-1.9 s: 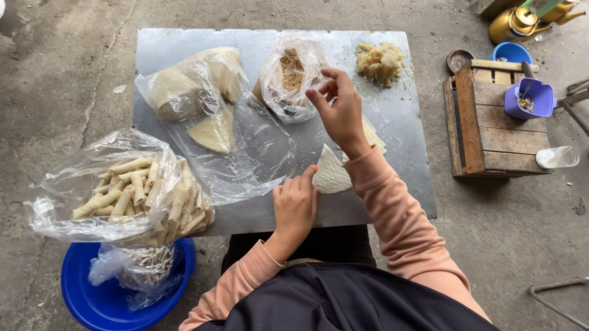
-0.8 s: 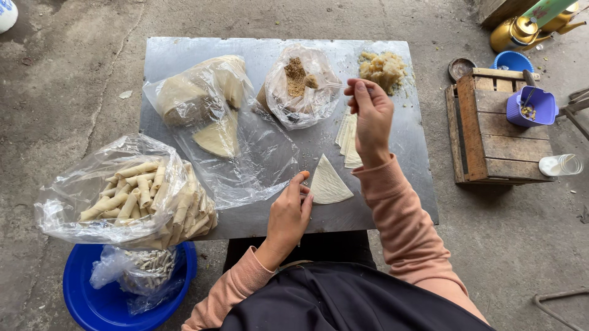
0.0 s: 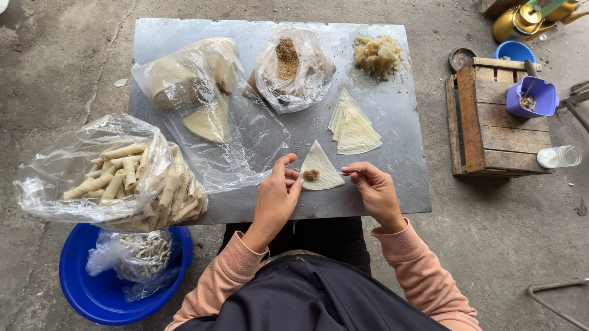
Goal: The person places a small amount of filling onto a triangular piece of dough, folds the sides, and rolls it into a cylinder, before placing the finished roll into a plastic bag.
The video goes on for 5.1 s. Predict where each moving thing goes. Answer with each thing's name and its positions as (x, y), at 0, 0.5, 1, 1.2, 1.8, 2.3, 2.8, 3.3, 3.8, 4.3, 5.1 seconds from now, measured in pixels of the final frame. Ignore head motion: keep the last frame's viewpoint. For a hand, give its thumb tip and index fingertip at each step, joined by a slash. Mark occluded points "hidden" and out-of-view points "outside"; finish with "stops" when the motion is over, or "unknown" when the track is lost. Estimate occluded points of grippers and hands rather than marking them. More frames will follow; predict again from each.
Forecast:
triangular dough wrapper: (319, 169) (319, 169) (315, 166) (316, 166) (314, 163) (312, 160) (313, 153) (316, 158) (314, 158) (314, 158) (313, 167)
clear plastic spoon: (329, 174) (346, 166) hidden hidden hidden hidden hidden hidden hidden hidden hidden
left hand: (300, 180)/(293, 157) (304, 177)/(294, 153) (303, 173)/(297, 152) (306, 173)/(300, 152) (308, 177)/(305, 154) (302, 185)/(312, 168) (306, 172)/(310, 158) (310, 169)/(311, 151) (307, 166)/(310, 149) (306, 167)/(308, 149) (309, 172)/(307, 158)
right hand: (351, 176)/(345, 171) (372, 172)/(366, 165) (295, 97)/(324, 56) (329, 147)/(339, 131) (315, 182)/(318, 173) (313, 191)/(313, 178) (318, 171)/(318, 168) (319, 172)/(322, 170) (318, 175)/(322, 168) (318, 171)/(321, 164) (320, 172)/(322, 169)

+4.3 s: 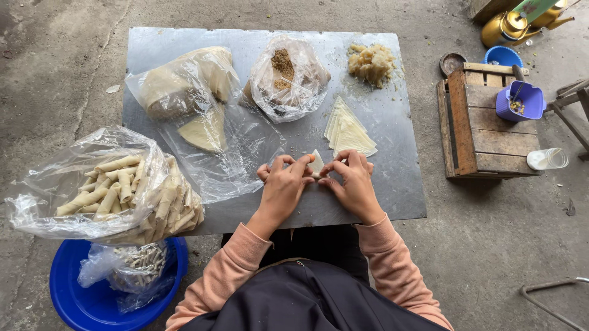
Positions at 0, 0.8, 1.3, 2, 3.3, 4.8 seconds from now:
triangular dough wrapper: (317, 165) (315, 174) (319, 163) (132, 166) hidden hidden
triangular dough wrapper: (352, 137) (352, 137) (352, 137) (352, 139) (322, 179) (322, 179)
left hand: (310, 175)/(311, 157) (313, 180)/(310, 166) (308, 145)/(308, 120) (146, 179)/(109, 168) (314, 188)/(302, 164) (304, 187)/(300, 166)
right hand: (321, 178)/(324, 171) (323, 180)/(325, 176) (329, 136)/(339, 135) (337, 161)/(343, 154) (367, 140)/(358, 129) (330, 70)/(325, 66)

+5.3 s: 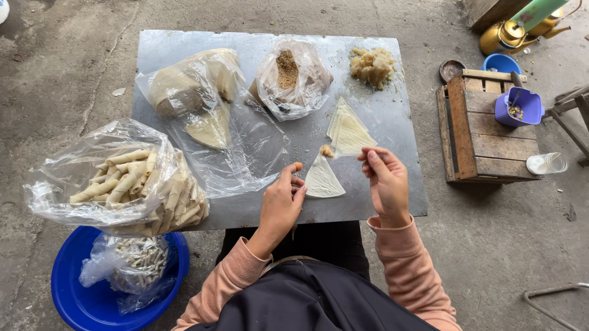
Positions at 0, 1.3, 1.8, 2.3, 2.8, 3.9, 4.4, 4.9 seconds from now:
triangular dough wrapper: (322, 180) (322, 176) (321, 175) (319, 170) stops
left hand: (305, 187)/(300, 166) (311, 182)/(306, 163) (314, 183)/(310, 161) (314, 187)/(312, 163) (312, 198)/(318, 172) (317, 181)/(321, 168) (314, 181)/(318, 165) (314, 180)/(318, 164)
right hand: (373, 155)/(366, 150) (304, 89)/(314, 63) (336, 192)/(342, 187) (325, 190)/(322, 181) (329, 194)/(320, 182) (324, 187)/(325, 182) (324, 183)/(328, 178) (324, 177)/(326, 172)

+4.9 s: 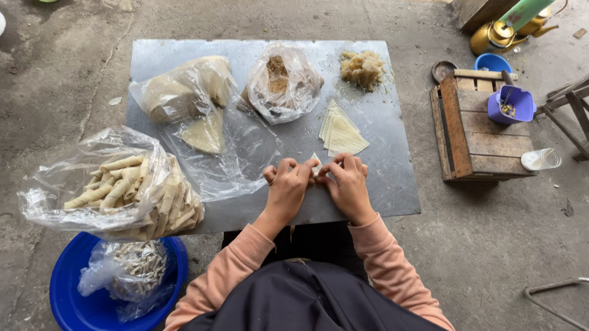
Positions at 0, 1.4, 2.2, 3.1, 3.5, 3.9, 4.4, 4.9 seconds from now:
triangular dough wrapper: (316, 168) (322, 158) hidden hidden hidden hidden hidden hidden
triangular dough wrapper: (346, 137) (346, 137) (338, 142) (311, 178) stops
clear plastic spoon: hidden hidden hidden hidden (280, 74) (294, 77) (328, 134) (321, 184)
left hand: (311, 180)/(314, 164) (316, 162)/(316, 141) (249, 194)/(226, 176) (303, 188)/(295, 164) (297, 185)/(294, 163) (296, 185)/(293, 164) (296, 188)/(292, 167) (294, 189)/(289, 168)
right hand: (321, 177)/(322, 171) (333, 158)/(336, 150) (346, 147)/(348, 147) (299, 104)/(307, 88) (289, 71)/(286, 69) (317, 68)/(307, 69) (364, 134)/(352, 132) (345, 185)/(338, 182)

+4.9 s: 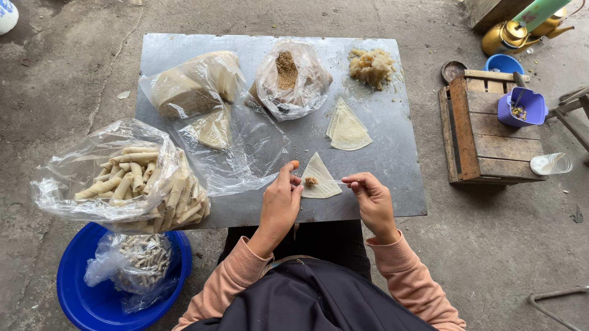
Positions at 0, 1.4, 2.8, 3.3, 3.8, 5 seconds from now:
triangular dough wrapper: (318, 179) (319, 177) (321, 167) (320, 164) (317, 167) (316, 171)
left hand: (301, 186)/(296, 165) (311, 186)/(310, 164) (312, 185)/(317, 168) (312, 176)/(315, 161) (313, 177)/(312, 161) (314, 155)/(303, 128)
right hand: (352, 183)/(345, 181) (335, 193)/(340, 189) (323, 184)/(325, 179) (321, 180)/(324, 175) (321, 178)/(324, 172) (316, 156)/(328, 152)

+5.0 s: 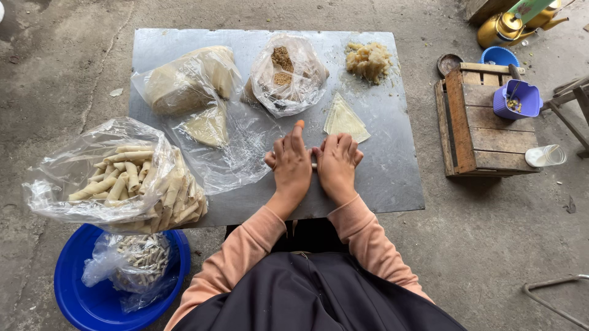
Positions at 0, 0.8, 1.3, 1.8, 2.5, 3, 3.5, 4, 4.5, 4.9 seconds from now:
triangular dough wrapper: (314, 165) (133, 154) hidden hidden hidden hidden hidden hidden hidden hidden
triangular dough wrapper: (348, 122) (341, 131) (315, 166) (315, 166) (315, 166) (315, 166) (315, 166) (315, 166) (318, 168) (315, 162)
clear plastic spoon: hidden hidden hidden (286, 67) (317, 81) (329, 169) (333, 175) (317, 82) hidden hidden
left hand: (311, 150)/(300, 123) (130, 157)/(95, 143) (271, 175)/(260, 158) (304, 170)/(301, 150) (300, 174)/(293, 155) (298, 176)/(291, 156) (298, 174)/(292, 154) (300, 174)/(296, 153) (310, 176)/(305, 154) (310, 174)/(305, 154)
right hand: (314, 151)/(325, 146) (338, 143)/(335, 141) (309, 106)/(322, 90) (295, 65)/(292, 60) (346, 80)/(338, 80) (349, 167)/(342, 165) (355, 180)/(349, 176) (340, 85)/(328, 78) (335, 178)/(341, 174) (319, 183)/(319, 174)

